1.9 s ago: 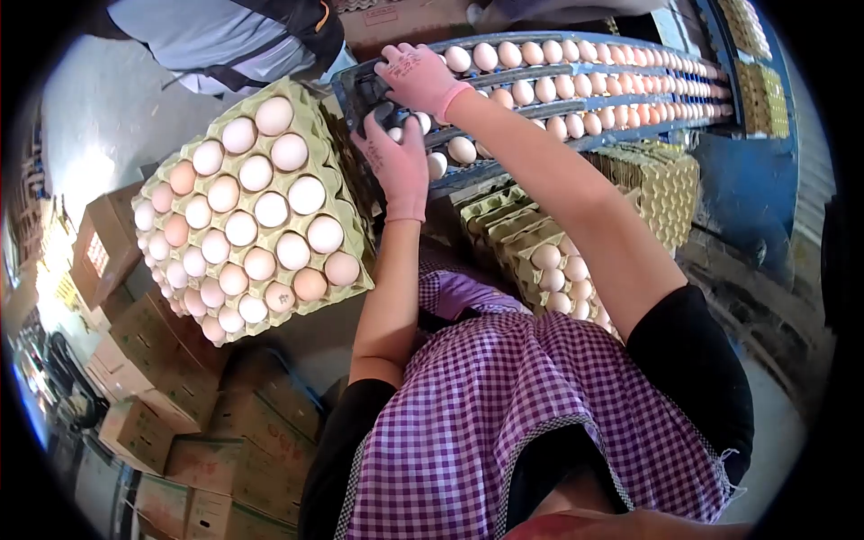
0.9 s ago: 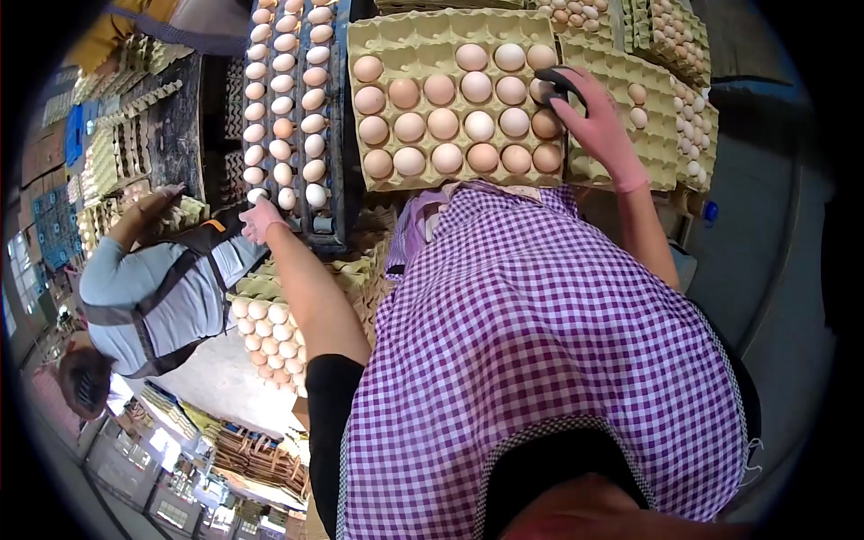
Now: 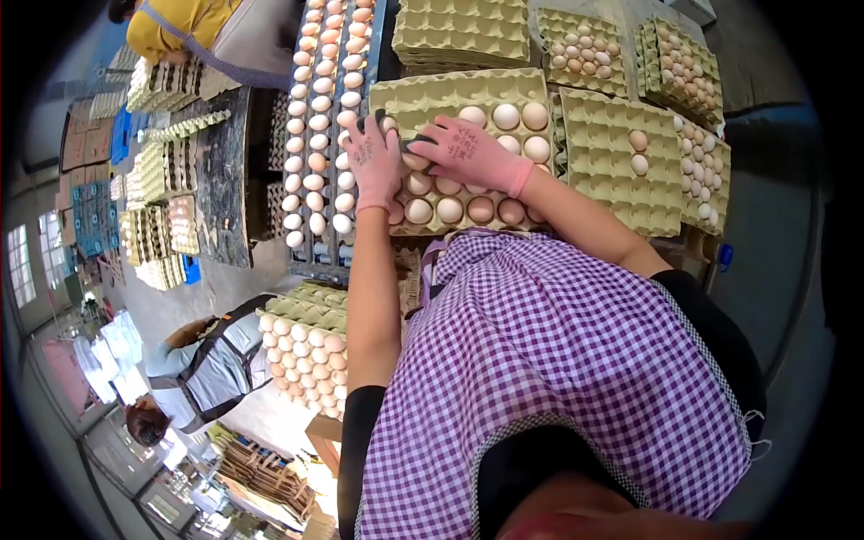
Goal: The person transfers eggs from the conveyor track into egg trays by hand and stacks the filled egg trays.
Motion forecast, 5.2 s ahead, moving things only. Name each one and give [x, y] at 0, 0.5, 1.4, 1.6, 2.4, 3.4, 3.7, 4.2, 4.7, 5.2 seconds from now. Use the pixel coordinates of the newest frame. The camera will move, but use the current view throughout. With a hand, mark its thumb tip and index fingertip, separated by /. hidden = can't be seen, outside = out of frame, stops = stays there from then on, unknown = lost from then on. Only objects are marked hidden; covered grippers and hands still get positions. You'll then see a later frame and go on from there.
white egg: [460, 155] [460, 155] [460, 155] [460, 155] [460, 155] [460, 155] [460, 155] [460, 155] [458, 166] [541, 174]
beige egg: [387, 127] [359, 121] hidden hidden hidden hidden hidden hidden hidden hidden
pink egg: [358, 142] [341, 136] hidden hidden hidden hidden hidden hidden hidden hidden
brown egg: [416, 158] [435, 145] hidden hidden hidden hidden hidden hidden hidden hidden
cream egg: [505, 116] [505, 116] [505, 116] [462, 127] hidden hidden hidden hidden hidden hidden
left hand: [392, 130]/[375, 117] [366, 127]/[347, 118] [408, 131]/[409, 113] [459, 134]/[450, 113] [318, 249]/[304, 255] [346, 253]/[326, 257] [334, 260]/[325, 266] [329, 236]/[306, 248] [438, 208]/[439, 184] [445, 200]/[440, 179]
right hand: [432, 167]/[415, 148] [450, 153]/[418, 139] [511, 128]/[504, 107] [507, 131]/[501, 110] [311, 236]/[296, 224] [320, 265]/[306, 267] [302, 187]/[285, 169] [558, 174]/[560, 152] [474, 170]/[461, 145] [540, 186]/[547, 161]

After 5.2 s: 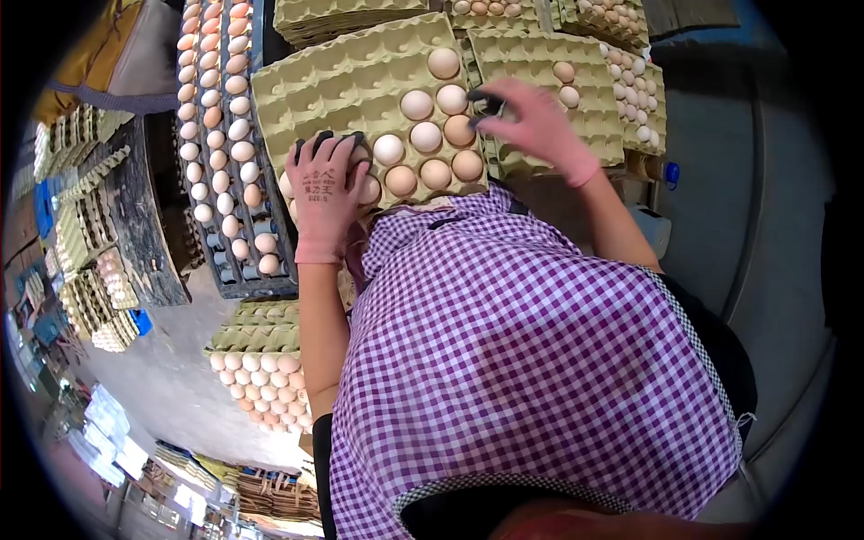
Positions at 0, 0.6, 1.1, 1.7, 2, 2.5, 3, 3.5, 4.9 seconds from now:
white egg: [482, 104] [540, 110] [554, 100] stops
brown egg: [459, 130] [459, 130] [537, 76] [549, 74] stops
beige egg: [443, 63] [443, 63] [443, 63] [443, 63] [450, 57] [505, 112] hidden hidden hidden
pale pink egg: [452, 99] [452, 99] [452, 99] [452, 99] [452, 99] [468, 89] [421, 135] hidden hidden
pale pink egg: [417, 104] [417, 104] [417, 104] [417, 104] [418, 102] [346, 133] hidden hidden hidden
pale pink egg: [291, 183] [291, 183] [291, 183] [291, 183] [291, 183] [291, 183] [291, 183] hidden [247, 201]
left hand: [365, 164]/[353, 139] [368, 161]/[352, 137] [367, 161]/[348, 140] [310, 132]/[309, 115] [412, 110]/[406, 83] [382, 168]/[364, 136] [375, 171]/[368, 146] [197, 259]/[189, 271] [218, 206]/[226, 193]
right hand: [481, 119]/[482, 91] [518, 111]/[522, 94] [527, 91]/[551, 64] [489, 66]/[495, 32] [455, 71]/[445, 43] [485, 89]/[458, 61] [437, 151]/[412, 121] [192, 240]/[178, 225] [323, 175]/[321, 152]

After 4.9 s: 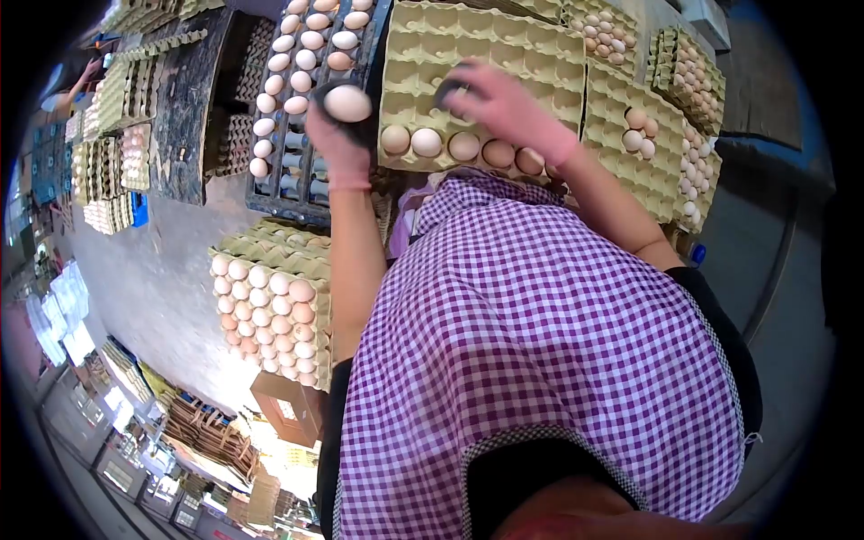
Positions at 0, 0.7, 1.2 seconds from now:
pale pink egg: [347, 103] [369, 165] hidden
left hand: [326, 89]/[336, 83] [390, 154]/[385, 126] [447, 151]/[431, 139]
right hand: [446, 102]/[446, 85] [528, 129]/[513, 97] [503, 114]/[490, 86]

